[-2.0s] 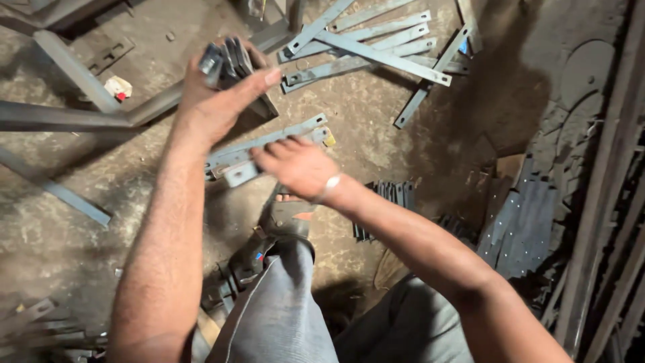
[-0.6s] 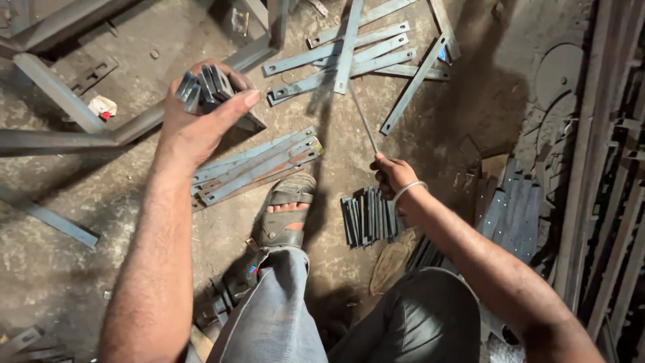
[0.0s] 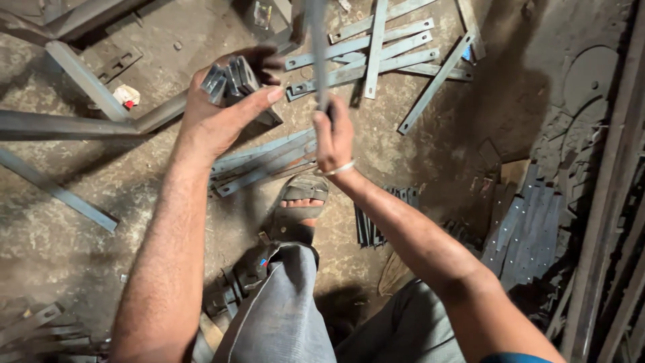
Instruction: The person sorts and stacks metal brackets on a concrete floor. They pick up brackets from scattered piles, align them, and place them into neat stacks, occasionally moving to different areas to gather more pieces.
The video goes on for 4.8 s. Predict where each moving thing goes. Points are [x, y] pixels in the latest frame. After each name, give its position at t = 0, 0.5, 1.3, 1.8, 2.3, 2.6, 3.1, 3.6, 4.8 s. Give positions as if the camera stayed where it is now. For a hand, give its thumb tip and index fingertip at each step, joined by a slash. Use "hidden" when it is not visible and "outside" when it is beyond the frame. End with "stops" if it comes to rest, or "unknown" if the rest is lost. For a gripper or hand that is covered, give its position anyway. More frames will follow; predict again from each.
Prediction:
bundle of flat metal brackets: [234, 83] [237, 85] [262, 94] [260, 95] [251, 94] [246, 97] [247, 92] [249, 87] [265, 105]
flat metal bracket: [319, 61] [273, 92] hidden hidden hidden hidden hidden hidden hidden
flat metal bracket: [436, 84] [436, 84] [460, 100] [425, 151] stops
flat metal bracket: [377, 45] [377, 45] [377, 45] [396, 43] [394, 125] stops
pair of flat metal brackets: [361, 69] [361, 69] [361, 69] [361, 69] [361, 69] [356, 87] [363, 72] [290, 83] hidden
left hand: [279, 94]/[271, 61] [276, 98]/[273, 74] [293, 108]/[290, 95] [294, 108]/[290, 95] [288, 107]/[283, 95] [282, 107]/[277, 95] [282, 103]/[276, 93] [290, 107]/[281, 66] [298, 120]/[297, 94]
right hand: [322, 108]/[321, 95] [285, 115]/[284, 97] [415, 131]/[414, 123] [365, 100]/[380, 98] [353, 121]/[363, 115] [352, 89]/[350, 82] [374, 83]/[380, 63] [293, 110]/[297, 86] [380, 80]/[379, 46]

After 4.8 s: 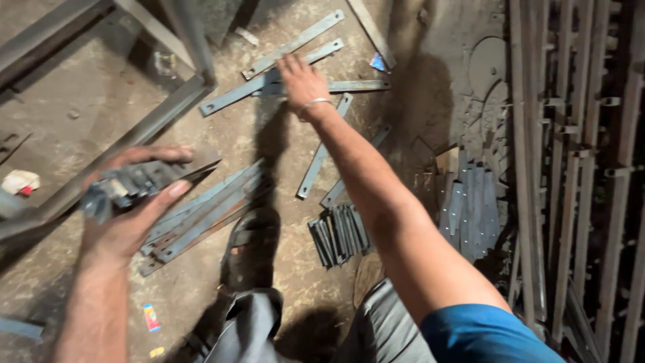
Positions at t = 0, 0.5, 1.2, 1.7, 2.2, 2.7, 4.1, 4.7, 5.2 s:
bundle of flat metal brackets: [136, 184] [133, 178] [110, 186] [75, 184] [131, 162] [77, 197] [470, 174] [433, 173] [425, 144]
flat metal bracket: [268, 79] [290, 106] [305, 108] [276, 77] [213, 125] [149, 129] hidden hidden hidden
flat metal bracket: [333, 87] [347, 95] [349, 100] [286, 84] [212, 128] [129, 136] hidden hidden hidden
left hand: [187, 184]/[176, 158] [183, 185]/[171, 162] [184, 177]/[168, 150] [187, 144]/[169, 127] [203, 172]/[168, 102] [186, 190]/[148, 120] [372, 137]/[356, 123] [317, 127]/[308, 116] [263, 128]/[258, 120]
right hand: [296, 91]/[282, 57] [306, 108]/[302, 98] [313, 110]/[311, 103] [274, 94]/[279, 77] [204, 165]/[204, 113] [162, 182]/[152, 108] [424, 195]/[446, 188] [406, 163]/[438, 170] [357, 158]/[354, 140]

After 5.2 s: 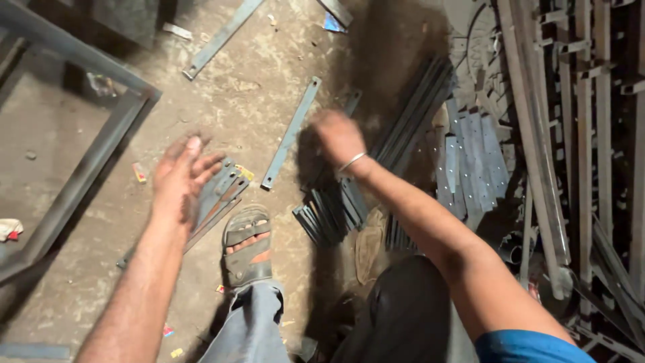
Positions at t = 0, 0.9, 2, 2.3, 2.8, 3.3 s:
flat metal bracket: [350, 109] [324, 136] hidden hidden hidden hidden
flat metal bracket: [291, 132] [217, 146] [149, 179] [104, 188] [94, 183] [84, 146]
flat metal bracket: [226, 32] [226, 32] [202, 13] [185, 55] [97, 175] hidden
left hand: [195, 143]/[195, 132] [212, 130]/[226, 134] [146, 172]/[139, 171] [95, 183]/[91, 183] [90, 185]/[74, 172] [48, 154]/[68, 159]
right hand: [326, 134]/[318, 115] [323, 151]/[302, 138] [192, 56]/[153, 28] [175, 74]/[174, 71] [156, 186]/[145, 178] [180, 219]/[168, 214]

